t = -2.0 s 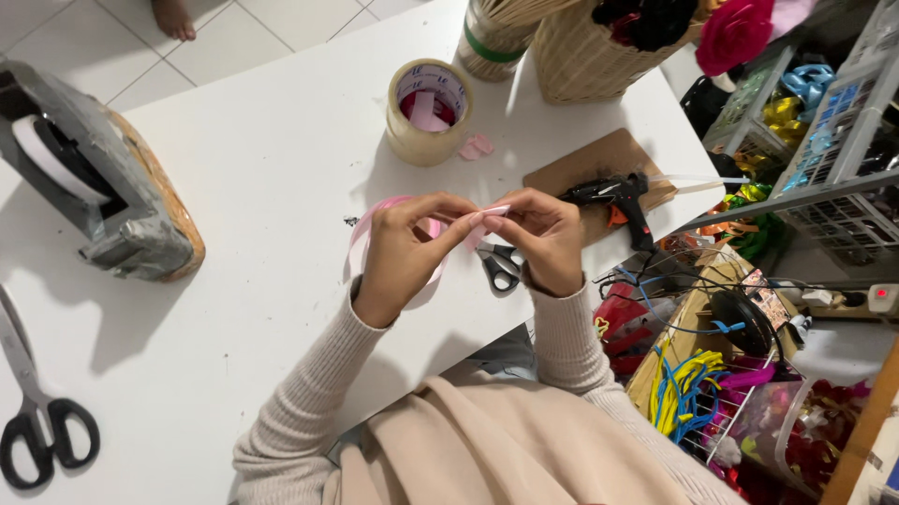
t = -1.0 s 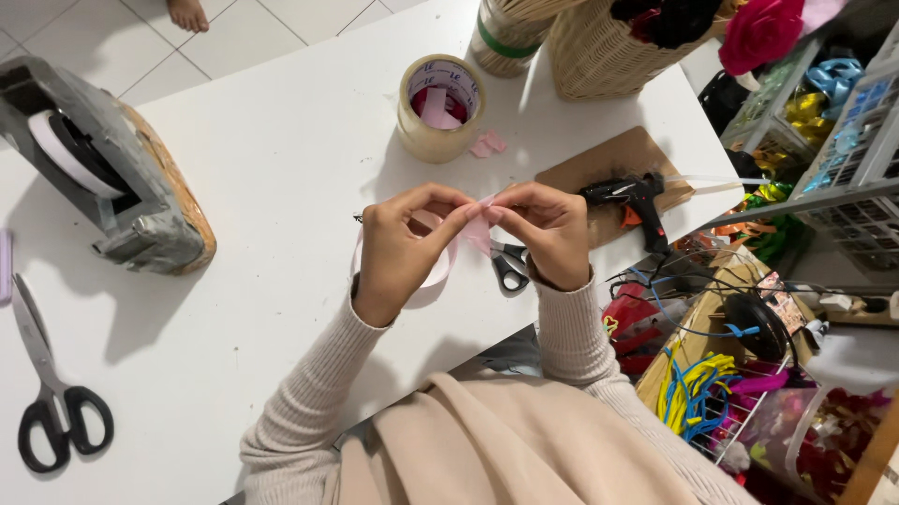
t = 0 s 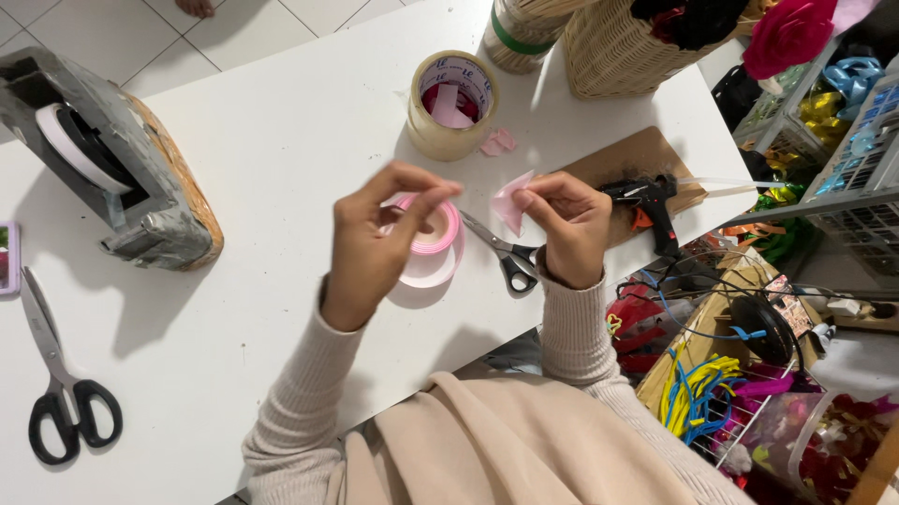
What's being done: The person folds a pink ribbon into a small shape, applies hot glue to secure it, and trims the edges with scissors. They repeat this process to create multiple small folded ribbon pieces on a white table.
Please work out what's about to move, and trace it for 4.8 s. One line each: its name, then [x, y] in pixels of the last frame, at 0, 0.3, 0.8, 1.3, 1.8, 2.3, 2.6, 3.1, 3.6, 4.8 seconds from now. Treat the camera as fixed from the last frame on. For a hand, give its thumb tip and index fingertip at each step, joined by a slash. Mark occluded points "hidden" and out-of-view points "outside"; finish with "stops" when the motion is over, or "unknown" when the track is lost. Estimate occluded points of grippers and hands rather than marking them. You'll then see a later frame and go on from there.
folded pink ribbon piece: [511, 201] [548, 167] [546, 171] [499, 248] [498, 219] [485, 222] [498, 224] [509, 226] [516, 237] [517, 263]
black hot glue gun: [645, 196] [645, 196] [645, 196] [645, 196] [645, 196] [645, 196] [643, 196] [638, 199] [697, 217] [627, 282]
left hand: [444, 190]/[446, 189] [212, 196]/[219, 196] [207, 213]/[172, 191] [497, 232]/[490, 227] [492, 219]/[484, 214] [479, 213]/[471, 213] [480, 212]/[488, 216] [489, 224]/[500, 217] [501, 225]/[510, 237] [511, 248]/[511, 253]
right hand: [518, 190]/[523, 192] [557, 163]/[560, 163] [557, 169]/[558, 170] [503, 237]/[506, 240] [508, 231]/[508, 235] [678, 196]/[680, 187] [651, 219]/[668, 205] [646, 223]/[672, 210] [666, 248]/[664, 229] [603, 290]/[615, 282]

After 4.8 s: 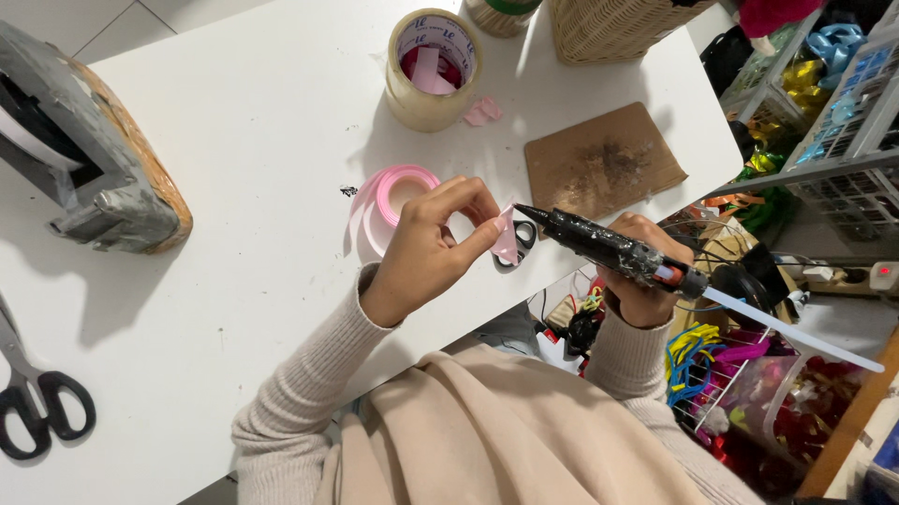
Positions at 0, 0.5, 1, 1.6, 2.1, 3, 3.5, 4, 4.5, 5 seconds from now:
folded pink ribbon piece: [504, 236] [500, 229] [484, 200] [483, 199] [483, 199] [493, 215] [515, 246] [514, 228] [510, 210] [508, 207]
black hot glue gun: [618, 252] [636, 248] [612, 263] [607, 259] [616, 248] [626, 177] stops
left hand: [498, 220]/[498, 226] [491, 211]/[489, 215] [472, 188]/[471, 192] [470, 188]/[471, 192] [470, 187]/[472, 194] [482, 196]/[483, 203] [511, 230]/[511, 232] [518, 248]/[511, 225] [515, 239]/[502, 205] [518, 240]/[498, 208]
right hand: [592, 262]/[604, 254] [604, 260]/[614, 250] [595, 273]/[604, 277] [588, 273]/[597, 261] [600, 261]/[609, 252] [641, 185]/[643, 173] [529, 261]/[527, 266] [532, 253]/[527, 247] [528, 232]/[533, 226] [523, 221]/[537, 221]

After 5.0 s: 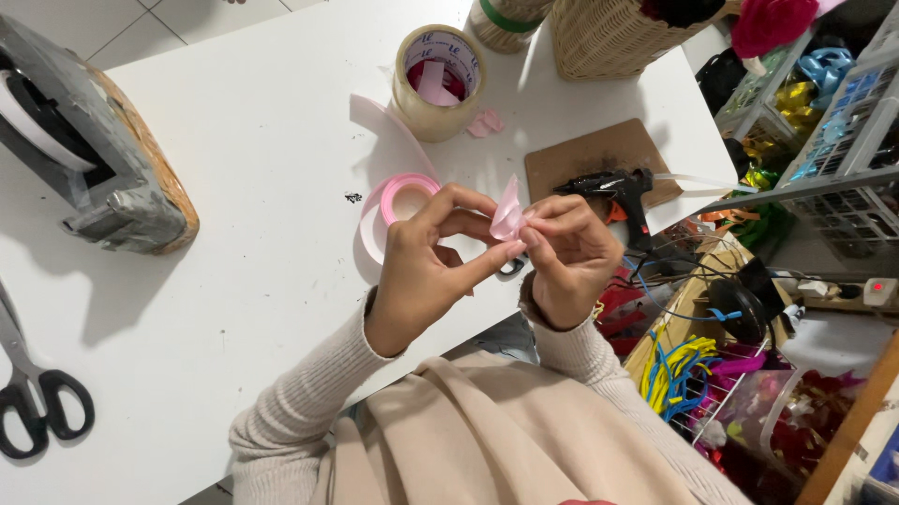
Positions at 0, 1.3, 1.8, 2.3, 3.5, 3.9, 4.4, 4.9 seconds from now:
folded pink ribbon piece: [508, 215] [517, 199] [514, 194] [501, 193] [478, 193] [479, 194] [516, 218] [521, 225]
left hand: [518, 246]/[499, 216] [510, 221]/[506, 207] [507, 216]/[501, 206] [499, 211]/[493, 203] [479, 218]/[469, 202] [479, 220]/[471, 204] [510, 240]/[505, 226] [517, 247]/[518, 230]
right hand: [522, 228]/[536, 230] [522, 213]/[526, 221] [520, 208]/[521, 210] [576, 213]/[546, 182] [625, 181]/[601, 198] [591, 206]/[596, 203] [581, 218]/[563, 195] [537, 225]/[545, 221]

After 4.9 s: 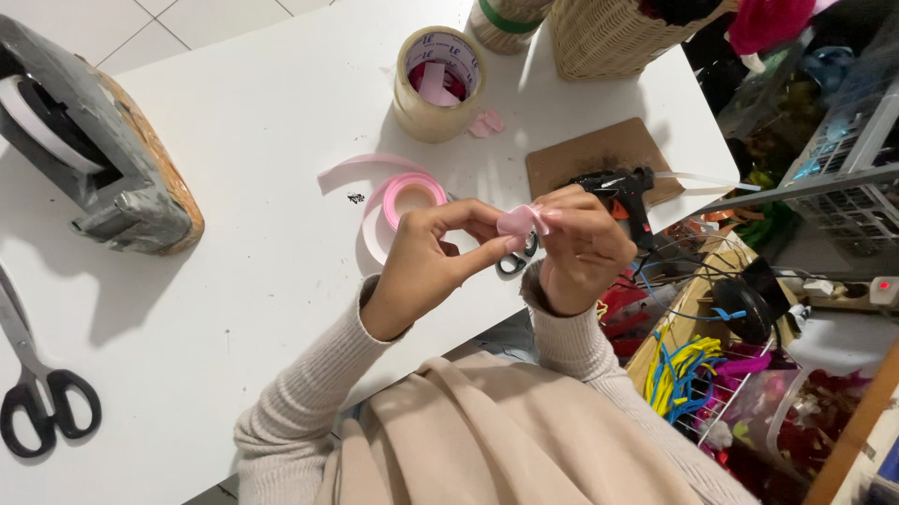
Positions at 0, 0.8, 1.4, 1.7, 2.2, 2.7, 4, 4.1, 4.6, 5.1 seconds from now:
folded pink ribbon piece: [520, 222] [522, 232] [510, 231] [512, 227] [528, 210] [581, 153] [508, 184] [499, 187] [477, 200] [476, 233]
left hand: [516, 244]/[517, 226] [527, 258]/[522, 234] [509, 247]/[512, 235] [511, 247]/[512, 233] [528, 269]/[522, 242] [280, 185]/[300, 199] [377, 190]/[402, 173] [381, 189]/[410, 180] [423, 213]/[415, 215] [473, 236]/[469, 225]
right hand: [536, 222]/[544, 218] [527, 227]/[532, 235] [527, 239]/[526, 226] [525, 230]/[527, 229] [540, 218]/[540, 220] [594, 168]/[592, 175] [523, 189]/[526, 191] [513, 193]/[517, 193] [495, 205]/[495, 200] [484, 234]/[487, 230]

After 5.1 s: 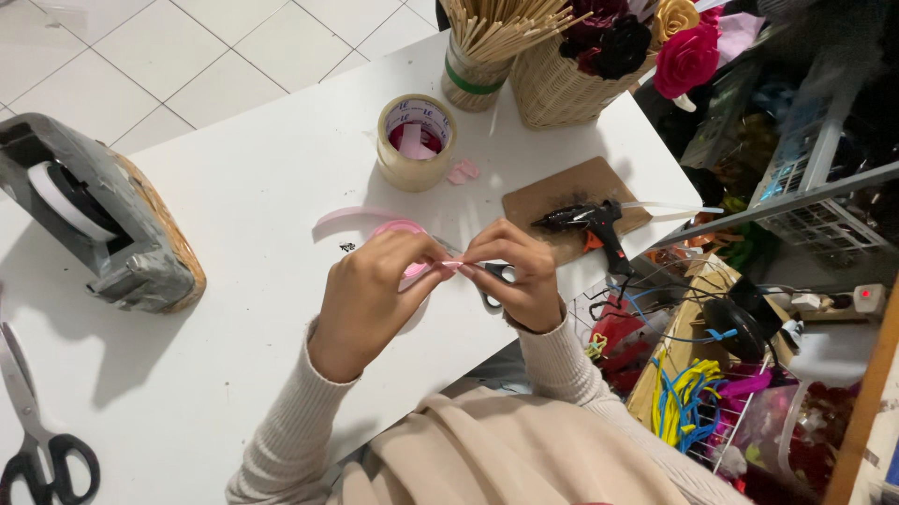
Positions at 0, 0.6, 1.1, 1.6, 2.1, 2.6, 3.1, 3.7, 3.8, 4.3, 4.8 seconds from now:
folded pink ribbon piece: [451, 265] [443, 259] [441, 247] [424, 226] [418, 211] [445, 223] [456, 228] stops
small black-handled scissors: [483, 276] [483, 276] [483, 276] [477, 270] [480, 275] [502, 272] [481, 272] stops
left hand: [449, 269]/[444, 258] [440, 262]/[441, 259] [448, 256]/[445, 250] [428, 226]/[430, 231] [421, 210]/[428, 222] [448, 223]/[451, 231] [460, 227]/[457, 228] stops
right hand: [459, 266]/[461, 263] [471, 257]/[462, 251] [482, 249]/[485, 249] [488, 292]/[490, 275] [499, 300]/[509, 288] [488, 320]/[496, 287] [484, 331]/[476, 289] [484, 326]/[477, 287] [482, 324]/[478, 286] [484, 322]/[487, 298] [479, 322]/[485, 304]

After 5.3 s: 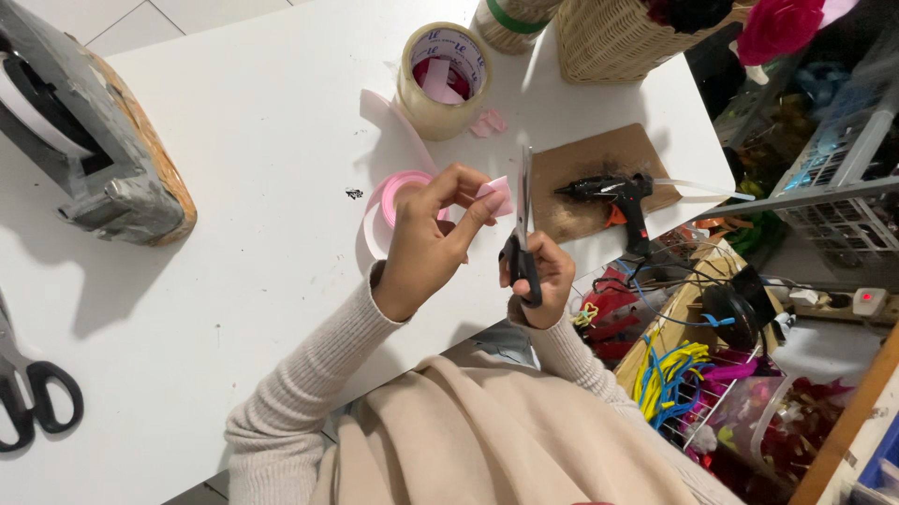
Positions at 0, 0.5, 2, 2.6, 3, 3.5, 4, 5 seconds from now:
folded pink ribbon piece: [496, 196] [497, 199] [441, 167] [452, 207] [471, 218] [484, 116] [478, 112] [495, 79]
small black-handled scissors: [521, 234] [514, 242] [499, 224] [474, 236] stops
clear packing tape roll: [444, 67] [444, 67] [444, 67] [444, 67] [444, 67] [444, 67] [436, 60] outside
left hand: [501, 197]/[497, 195] [503, 199]/[498, 198] [445, 171]/[442, 160] [459, 208]/[452, 196] [472, 216]/[465, 209] [439, 157]/[431, 125] [467, 115]/[404, 11] [397, 32]/outside
right hand: [514, 290]/[512, 270] [508, 304]/[513, 264] [494, 255]/[516, 251] [488, 245]/[483, 223] [481, 218]/[487, 208] [492, 113]/[493, 92] [488, 106]/[487, 102] [505, 71]/[508, 65]

